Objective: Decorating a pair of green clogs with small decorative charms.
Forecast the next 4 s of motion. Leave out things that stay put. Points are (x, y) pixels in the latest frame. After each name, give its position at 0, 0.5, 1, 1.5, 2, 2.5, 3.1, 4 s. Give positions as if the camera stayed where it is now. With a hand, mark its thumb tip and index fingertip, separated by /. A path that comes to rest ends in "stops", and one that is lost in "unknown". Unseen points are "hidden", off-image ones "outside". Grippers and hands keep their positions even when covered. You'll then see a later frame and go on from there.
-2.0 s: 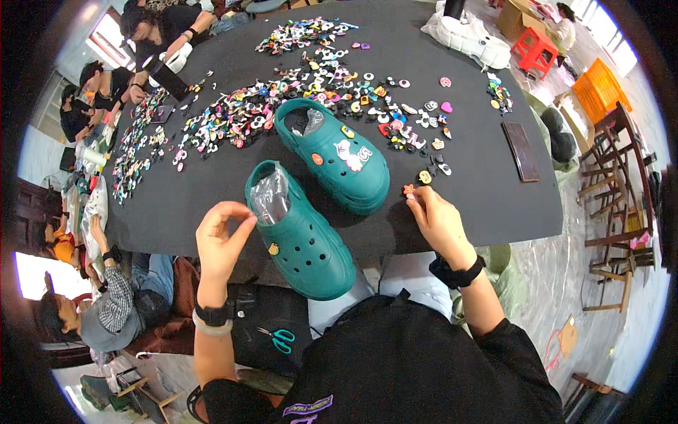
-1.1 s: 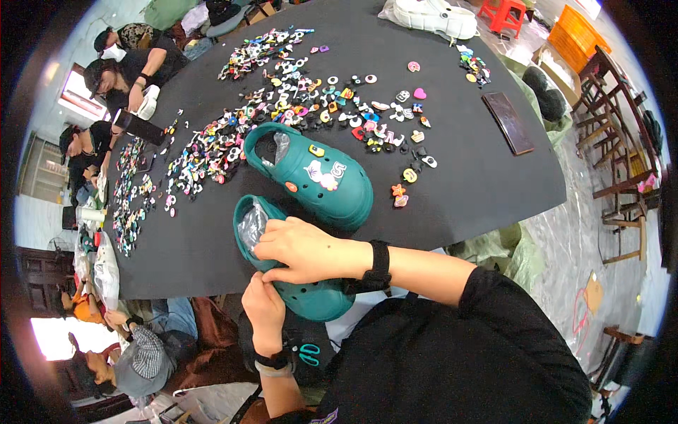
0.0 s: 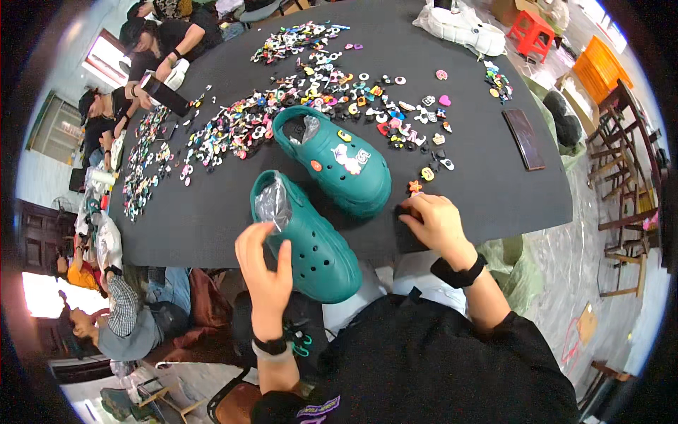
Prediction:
green clog with clear plastic stuffing: (307, 240) (267, 221) (272, 226) stops
green clog with dark insole: (334, 161) (333, 161) (329, 196) (324, 200) (320, 194) (321, 194) (325, 203) (329, 209)
round orange charm: (316, 165) (315, 166) (314, 215) (308, 215) hidden hidden hidden (387, 171)
yellow and black rectangular charm: (344, 136) (343, 136) (341, 179) (333, 178) (329, 180) (331, 179) (334, 178) (344, 215)
white unicorn charm: (340, 154) (339, 153) (338, 200) (329, 197) (330, 197) (330, 198) (330, 198) (327, 234)
pink lollipop charm: (353, 166) (350, 166) (350, 213) (336, 211) (338, 210) (340, 210) (342, 210) (331, 253)
white number 5 charm: (362, 158) (361, 157) (356, 178) (351, 197) (351, 198) (351, 198) (351, 198) (342, 248)
left hand: (287, 245)/(277, 236) (250, 210)/(243, 207) (318, 203)/(308, 191) (318, 214)/(311, 211) (302, 207)/(288, 201) (304, 202)/(308, 188) (308, 193)/(310, 187) (322, 223)/(326, 215)
right hand: (401, 221)/(402, 211) (372, 207)/(386, 152) (352, 251)/(360, 191) (342, 258)/(336, 217) (307, 225)/(317, 208) (312, 221)/(316, 215) (352, 172)/(358, 169) (337, 236)/(353, 207)

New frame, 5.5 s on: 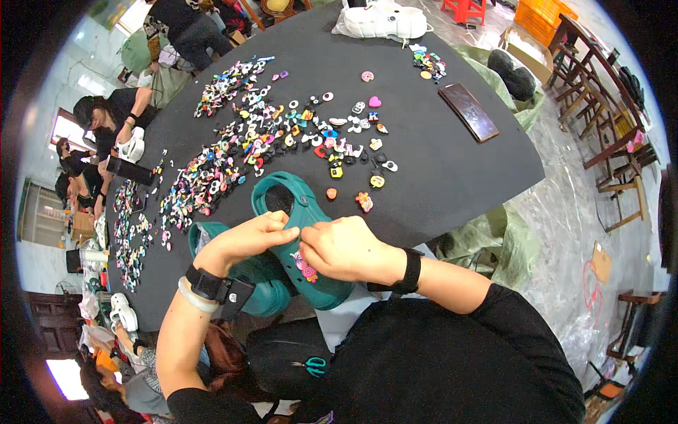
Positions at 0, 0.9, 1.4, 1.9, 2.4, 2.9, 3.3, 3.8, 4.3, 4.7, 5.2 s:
white unicorn charm: (298, 258) (311, 218) (367, 117) (358, 125) stops
pink lollipop charm: (309, 272) (315, 270) (317, 260) (317, 266) (323, 240) (330, 215) (336, 191) (343, 165) stops
white number 5 charm: hidden (326, 258) (327, 250) hidden hidden hidden (326, 255) (323, 256) (340, 204) (354, 161) (403, 148)
left hand: (300, 236)/(279, 245) (292, 231)/(277, 248) (294, 223)/(288, 238) (293, 228)/(282, 243) (292, 230)/(282, 244) (295, 225)/(282, 241) (294, 228)/(296, 236) (291, 232)/(284, 246) (289, 230)/(287, 247) (294, 232)/(284, 247) (245, 248)/(241, 235)
right hand: (302, 255)/(318, 246) (313, 210)/(316, 210) (365, 113)/(364, 110) (310, 284)/(328, 257) (314, 270)/(325, 260) (314, 265)/(324, 257) (335, 185)/(344, 192) (318, 274)/(343, 247) (322, 260)/(337, 253) (358, 165)/(359, 172) (372, 209)/(367, 194)

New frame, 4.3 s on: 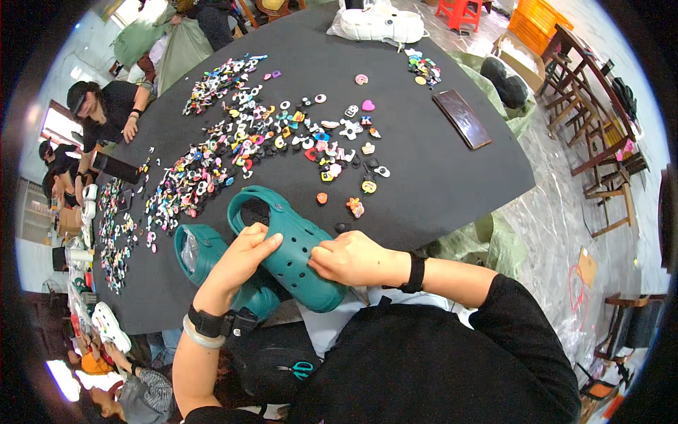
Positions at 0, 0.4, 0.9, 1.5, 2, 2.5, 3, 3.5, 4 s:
green clog with clear plastic stuffing: (225, 273) (225, 273) (225, 273) (228, 281) (230, 288) (231, 284) (229, 290) (226, 294) (230, 290)
green clog with dark insole: (290, 248) (290, 252) (288, 251) (268, 248) (257, 249) stops
white number 5 charm: (332, 210) (347, 167) (397, 155) stops
orange starfish charm: (354, 204) (354, 204) (354, 204) (354, 204) (354, 204) (359, 199) (356, 198) (375, 214) (375, 214)
left hand: (279, 236)/(277, 253) (285, 238)/(274, 253) (235, 255)/(230, 241) (218, 269)/(204, 280) (214, 277)/(204, 280) (218, 280)/(204, 278) (211, 286)/(200, 283) (205, 290)/(196, 286) (214, 285)/(203, 285)
right hand: (313, 267)/(327, 260) (352, 171)/(352, 178) (364, 216)/(359, 201) (322, 306)/(297, 246) (322, 288)/(302, 235) (359, 208)/(363, 192) (359, 210)/(356, 193) (374, 220)/(371, 208) (375, 219)/(381, 214)

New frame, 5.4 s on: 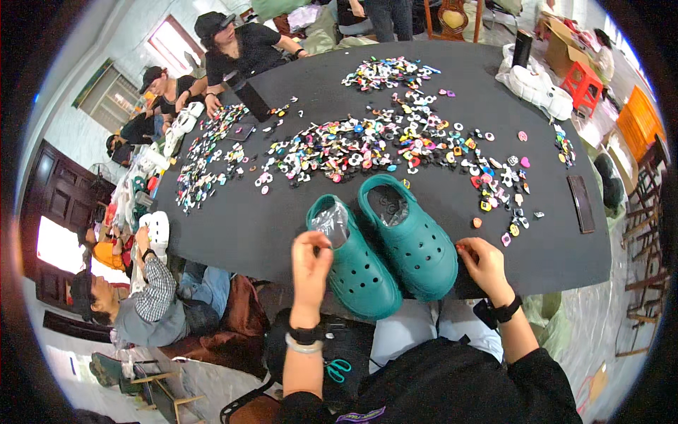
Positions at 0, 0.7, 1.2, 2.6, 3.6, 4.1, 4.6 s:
round hot pink charm: hidden (258, 181) (338, 173) (332, 179) stops
left hand: (324, 248)/(317, 236) (272, 192)/(264, 186) (321, 186)/(322, 181) (310, 189)/(321, 178) (304, 169)/(303, 162) (326, 187)/(330, 177) (319, 173)/(322, 171)

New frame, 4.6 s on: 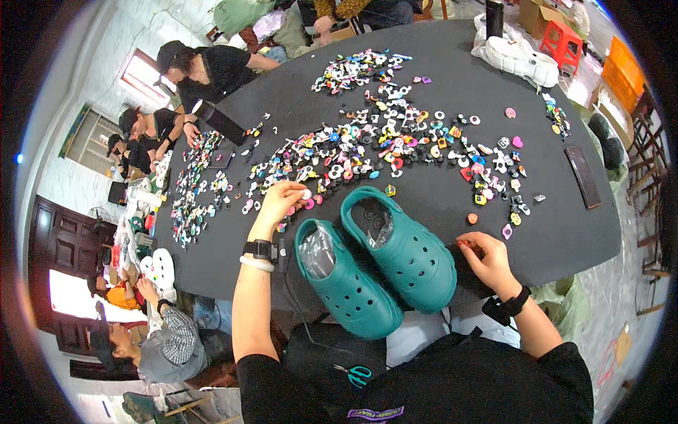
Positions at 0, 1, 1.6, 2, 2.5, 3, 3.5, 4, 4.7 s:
round pale pink charm: (306, 194) (310, 205) (310, 205) (310, 205) (315, 206) stops
left hand: (301, 192)/(304, 188) (307, 144)/(310, 134) (294, 169)/(292, 153) (297, 181)/(295, 166) (315, 212)/(315, 201) (313, 227)/(311, 212) (285, 198)/(283, 187) (323, 248)/(316, 230) (342, 255)/(339, 246)

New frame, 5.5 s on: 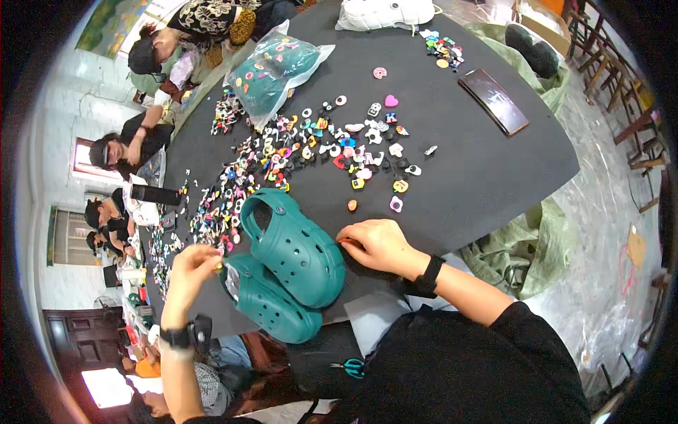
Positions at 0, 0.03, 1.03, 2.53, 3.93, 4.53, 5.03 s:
green clog with dark insole: (295, 248) (295, 248) (295, 248) (296, 250) (348, 272) stops
orange starfish charm: (344, 240) (343, 240) (337, 277) (348, 288) (357, 308) (357, 301) (351, 302)
green and yellow charm: (218, 267) (213, 270) (310, 311) hidden (202, 281) stops
left hand: (223, 263)/(219, 262) (215, 268)/(213, 267) (311, 327)/(298, 309) (257, 243)/(254, 235) (351, 306)/(332, 307) (346, 295)/(330, 298) (347, 292)/(335, 294)
right hand: (345, 246)/(344, 241) (345, 246)/(344, 240) (341, 289)/(332, 269) (356, 298)/(344, 282) (358, 316)/(362, 308) (357, 308)/(358, 299) (350, 308)/(356, 299)

